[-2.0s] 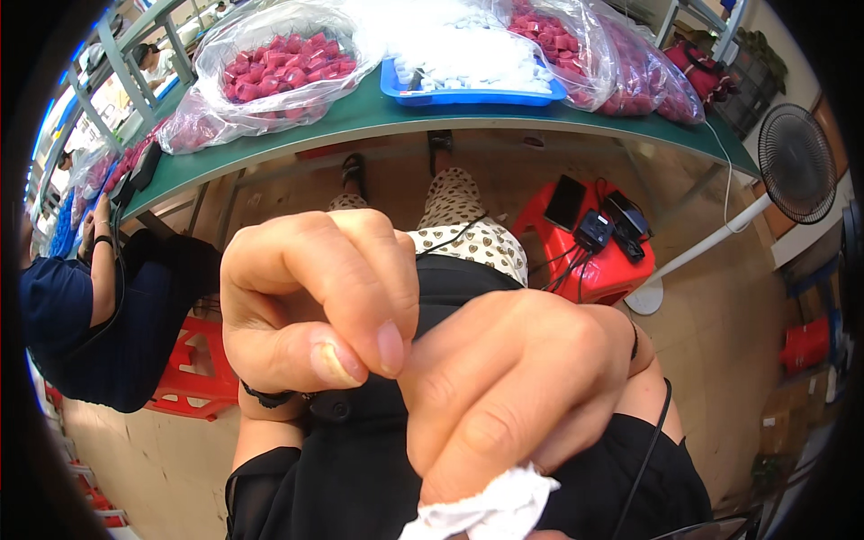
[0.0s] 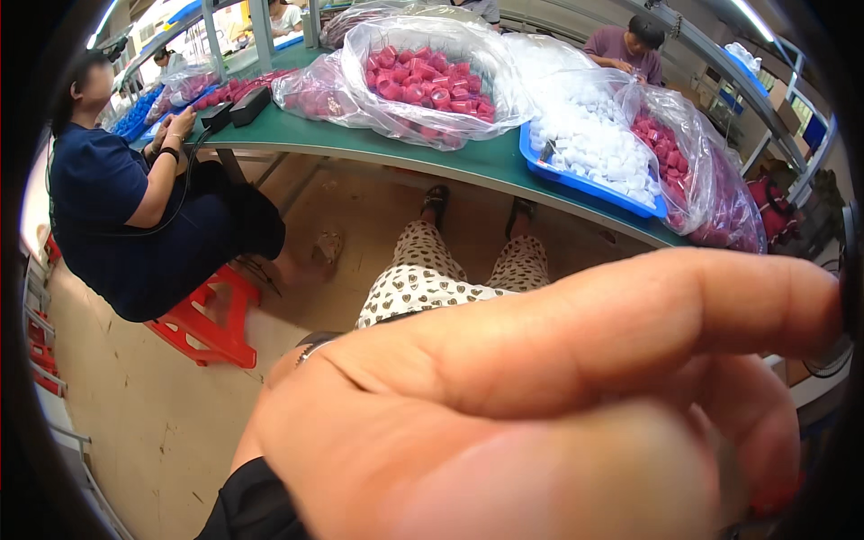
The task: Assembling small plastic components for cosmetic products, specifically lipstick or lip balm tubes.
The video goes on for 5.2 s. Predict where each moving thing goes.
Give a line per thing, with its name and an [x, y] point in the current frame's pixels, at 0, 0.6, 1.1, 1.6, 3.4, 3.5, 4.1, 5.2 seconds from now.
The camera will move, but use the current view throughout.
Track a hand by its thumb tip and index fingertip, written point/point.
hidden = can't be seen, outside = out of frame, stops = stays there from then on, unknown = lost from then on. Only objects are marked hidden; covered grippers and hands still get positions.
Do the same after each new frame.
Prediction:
crumpled white tissue: hidden [617, 443] [615, 356] [616, 237] outside outside [641, 538] [650, 282]
right hand: [594, 431]/[591, 437] [625, 436]/[610, 426] [615, 370]/[625, 333] [624, 249]/[615, 242] outside outside outside [657, 286]/[644, 273]

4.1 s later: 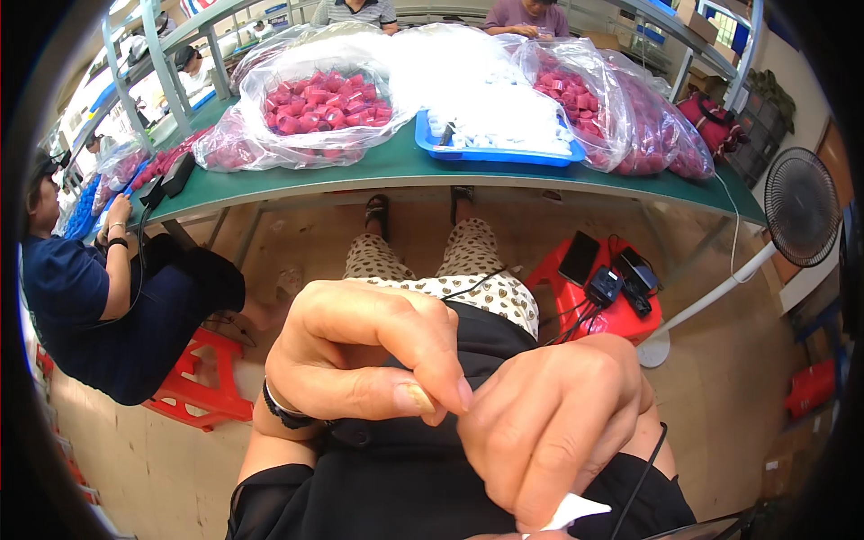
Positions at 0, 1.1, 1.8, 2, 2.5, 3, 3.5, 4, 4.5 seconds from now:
crumpled white tissue: [572, 512] [568, 225] [547, 513] [547, 525] [531, 521] [530, 526] [559, 521] [554, 517] [542, 515]
left hand: [427, 407]/[444, 394] [496, 259]/[505, 227] [456, 528]/[470, 503] [421, 532]/[438, 511] [406, 505]/[432, 482] [388, 505]/[407, 487] [386, 487]/[404, 474] [408, 471]/[413, 445] [414, 462]/[414, 436]
right hand: [568, 518]/[524, 525] [576, 226]/[558, 218] [565, 501]/[512, 502] [576, 522]/[492, 517] [566, 539]/[468, 538] outside outside [583, 524]/[536, 528] [520, 526]/[499, 531]

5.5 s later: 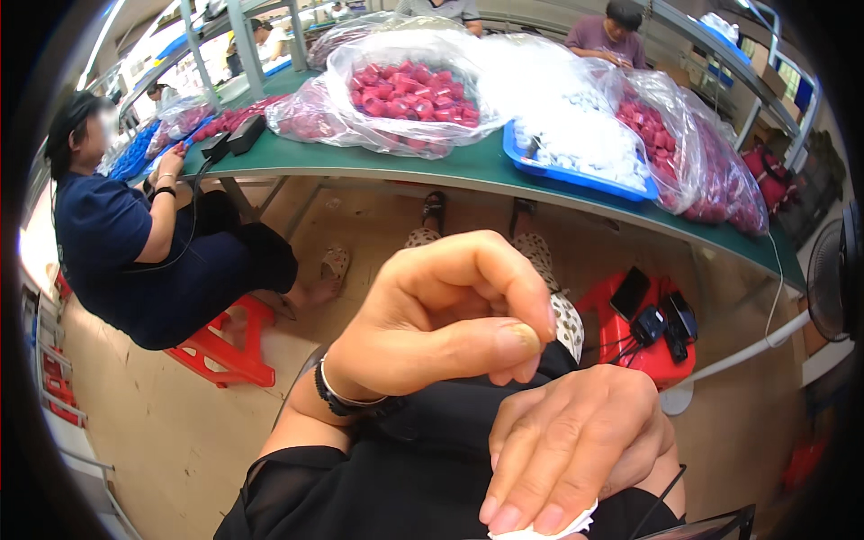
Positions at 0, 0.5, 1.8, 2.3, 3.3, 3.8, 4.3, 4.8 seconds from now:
crumpled white tissue: [556, 529] [506, 521] [671, 351] hidden hidden hidden hidden [645, 347]
red plastic shell with thin wires: hidden hidden hidden hidden hidden [666, 150] [580, 171] [492, 211]
left hand: [529, 337]/[527, 318] [540, 322]/[544, 307] [563, 412]/[580, 391] [559, 310]/[577, 307] [547, 150]/[535, 143] [532, 134]/[534, 129] [574, 160]/[573, 164] [499, 213]/[499, 208]
right hand: [581, 511]/[559, 525] outside/[519, 527] [681, 347]/[675, 347] [683, 261]/[681, 261] [659, 155]/[657, 149] [666, 132]/[666, 132] [602, 144]/[591, 141] [509, 208]/[503, 205]

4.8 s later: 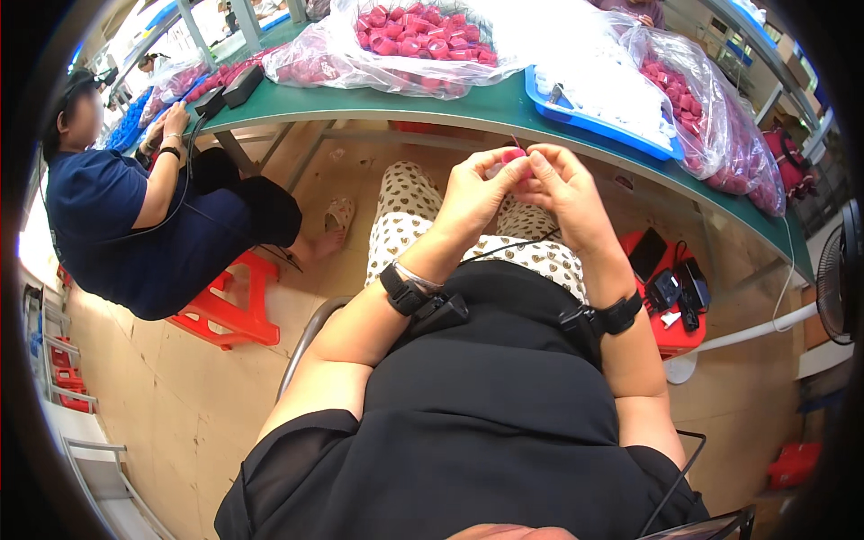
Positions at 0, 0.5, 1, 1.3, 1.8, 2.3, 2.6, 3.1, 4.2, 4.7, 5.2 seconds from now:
red plastic shell with thin wires: [514, 158] [543, 189] [547, 215] [550, 222] hidden hidden hidden hidden hidden hidden hidden
left hand: [523, 161]/[522, 156] [535, 168]/[542, 166] [546, 194]/[546, 193] [540, 184]/[540, 182] [522, 179]/[530, 174] [507, 160]/[541, 183] [516, 172]/[541, 178] [518, 174]/[539, 170] [519, 179]/[536, 173] stops
right hand: [535, 156]/[526, 153] [564, 177]/[544, 176] [554, 186]/[527, 199] [550, 191]/[534, 193] [545, 191]/[539, 190] [549, 191]/[546, 190] [546, 195]/[547, 194] [548, 194]/[550, 197] [546, 197]/[545, 199] [549, 196]/[548, 198] [539, 198]/[544, 200]

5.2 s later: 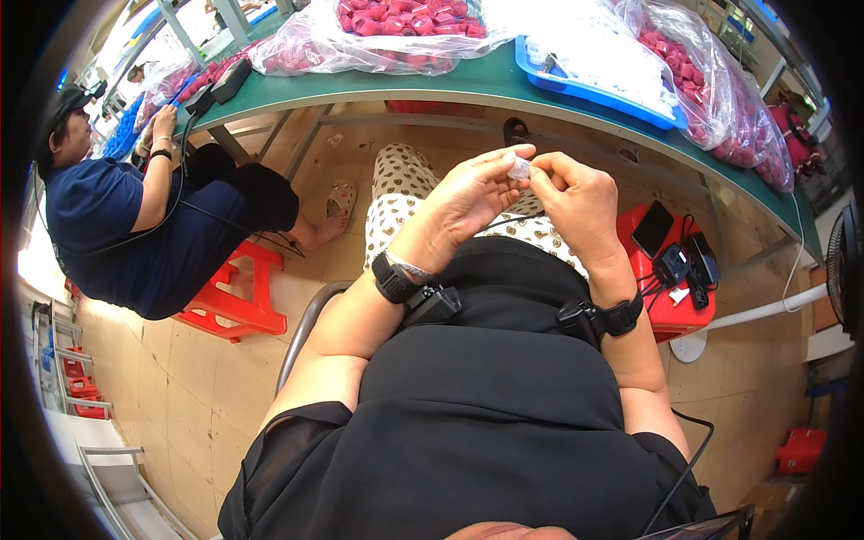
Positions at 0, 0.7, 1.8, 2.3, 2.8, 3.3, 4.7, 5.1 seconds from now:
red plastic shell with thin wires: hidden hidden hidden hidden [544, 202] [556, 181] hidden hidden

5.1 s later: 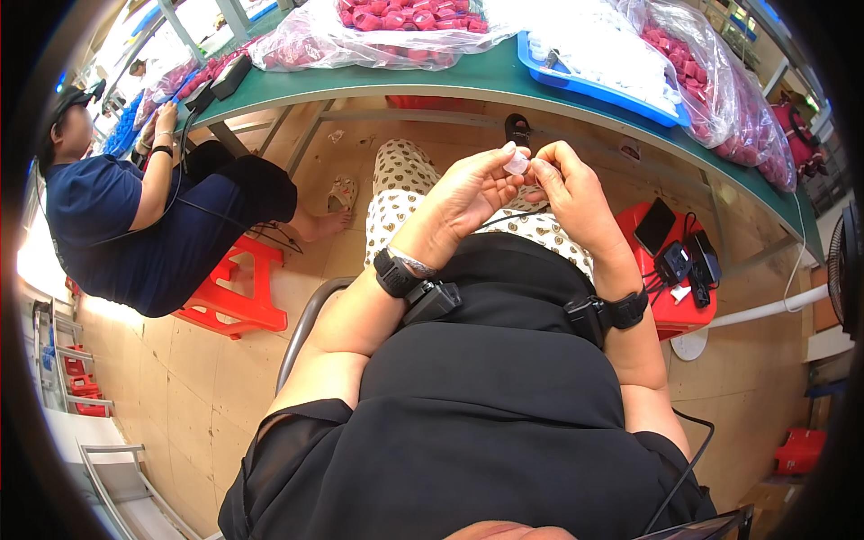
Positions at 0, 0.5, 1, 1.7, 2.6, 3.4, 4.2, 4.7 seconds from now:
red plastic shell with thin wires: hidden hidden [556, 174] [537, 181] [519, 177] [520, 174] [521, 174] [512, 175]
small white plastic insert: [516, 163] [518, 165] [522, 166] stops
left hand: [508, 143]/[524, 154] [508, 147]/[525, 156] [511, 148]/[527, 154] [519, 155]/[525, 150] [539, 183]/[532, 135] [539, 181]/[535, 156] stops

